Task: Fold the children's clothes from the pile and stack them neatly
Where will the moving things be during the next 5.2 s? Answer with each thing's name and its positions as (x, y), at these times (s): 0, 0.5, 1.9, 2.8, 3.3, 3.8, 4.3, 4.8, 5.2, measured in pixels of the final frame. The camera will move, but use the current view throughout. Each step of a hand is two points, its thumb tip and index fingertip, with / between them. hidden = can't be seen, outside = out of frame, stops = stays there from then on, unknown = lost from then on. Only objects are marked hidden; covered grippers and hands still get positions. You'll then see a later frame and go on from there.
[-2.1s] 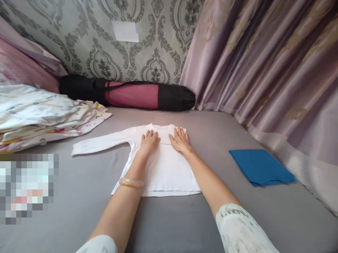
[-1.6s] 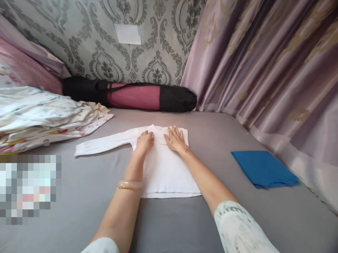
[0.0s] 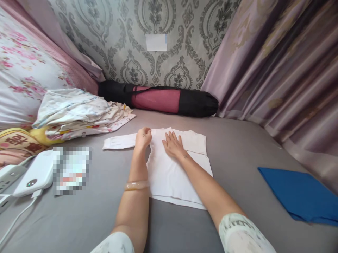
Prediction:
left hand: (150, 130)/(152, 130) (121, 133)/(113, 132) (116, 122)/(116, 119) (129, 113)/(126, 110) (150, 112)/(147, 112) (160, 115)/(164, 119) (158, 138)/(158, 131) (164, 138)/(158, 132) (163, 136)/(157, 131)
right hand: (164, 140)/(166, 134) (164, 133)/(168, 128) (154, 148)/(153, 144) (146, 139)/(154, 130) (170, 128)/(166, 131) (193, 130)/(179, 132) (188, 135)/(186, 134) (192, 144)/(190, 144) (195, 142)/(193, 144)

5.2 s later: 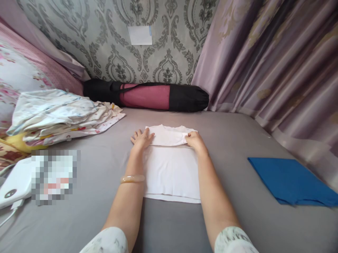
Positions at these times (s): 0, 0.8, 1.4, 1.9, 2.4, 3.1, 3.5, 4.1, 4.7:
left hand: (153, 133)/(148, 129) (151, 131)/(149, 126) (166, 136)/(164, 131) (162, 134)/(154, 130) (157, 133)/(150, 130) (156, 133)/(150, 129) (160, 133)/(157, 127) (167, 135)/(165, 128) (163, 167)/(168, 152)
right hand: (186, 137)/(185, 139) (189, 136)/(188, 134) (169, 139)/(169, 132) (173, 138)/(178, 131) (178, 135)/(185, 131) (181, 135)/(189, 132) (180, 133)/(183, 127) (176, 136)/(178, 129) (173, 167)/(170, 153)

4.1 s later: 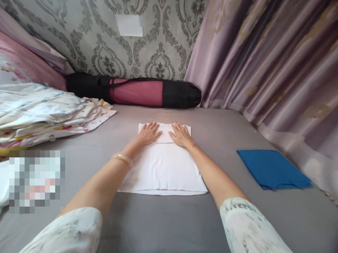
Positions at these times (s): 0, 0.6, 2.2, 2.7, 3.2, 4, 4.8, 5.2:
left hand: (161, 132)/(159, 125) (158, 163)/(162, 148) (137, 151)/(134, 152) (141, 149)/(133, 148) (135, 150)/(130, 152) (150, 160)/(151, 147) (129, 184)/(135, 164) (130, 197)/(131, 191)
right hand: (170, 132)/(171, 125) (168, 162)/(164, 149) (185, 216)/(175, 190) unknown

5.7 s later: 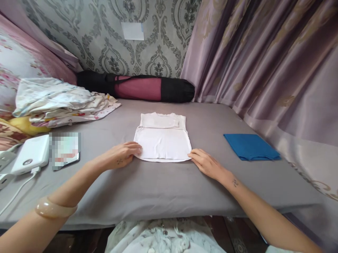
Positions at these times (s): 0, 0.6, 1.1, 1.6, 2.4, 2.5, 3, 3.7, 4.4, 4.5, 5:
white long-sleeved child's shirt: (163, 137) (162, 136) (164, 128) (164, 125) stops
left hand: (131, 156)/(140, 156) (133, 152)/(137, 153) (140, 120)/(141, 122) (144, 113)/(145, 114) (144, 113)/(142, 115) (144, 113)/(142, 115) (142, 112)/(142, 116) (162, 119)/(161, 115) (159, 119)/(155, 116) (158, 119)/(153, 116) (153, 118)/(149, 116)
right hand: (193, 159)/(187, 158) (195, 154)/(191, 156) (190, 125)/(188, 124) (186, 116)/(186, 117) (184, 116)/(186, 119) (184, 117)/(186, 119) (185, 117)/(186, 119) (164, 120)/(162, 116) (167, 121)/(167, 116) (169, 120)/(172, 116) (175, 119)/(179, 117)

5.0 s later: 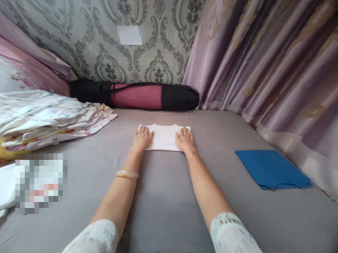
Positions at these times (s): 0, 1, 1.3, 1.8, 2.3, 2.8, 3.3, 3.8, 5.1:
left hand: (152, 132)/(148, 129) (151, 133)/(147, 128) (152, 132)/(147, 128) (158, 135)/(154, 130) (165, 137)/(163, 131) (163, 135)/(163, 130) (145, 128)/(146, 123) (135, 126)/(137, 124) (129, 127)/(129, 125)
right hand: (177, 133)/(182, 129) (178, 133)/(181, 128) (178, 133)/(181, 128) (172, 135)/(174, 129) (169, 135)/(169, 129) (166, 135)/(167, 129) (157, 135)/(160, 129) (152, 134)/(155, 128) (135, 134)/(139, 127)

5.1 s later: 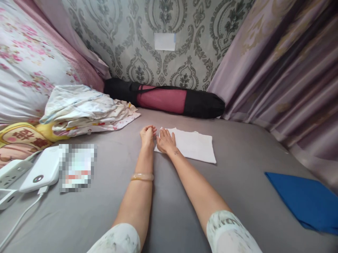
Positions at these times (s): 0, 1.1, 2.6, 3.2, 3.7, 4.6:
white long-sleeved child's shirt: (185, 145) (185, 145) (185, 145) (185, 145) (187, 145) (198, 126)
left hand: (152, 128)/(152, 126) (169, 131)/(168, 131) (170, 133)/(169, 132) (171, 131)/(171, 130) (173, 129)/(173, 127) (174, 114)/(175, 113)
right hand: (158, 136)/(160, 130) (183, 140)/(185, 134) (201, 141)/(205, 137) (204, 140)/(203, 137) (208, 139)/(205, 135) (227, 128)/(221, 125)

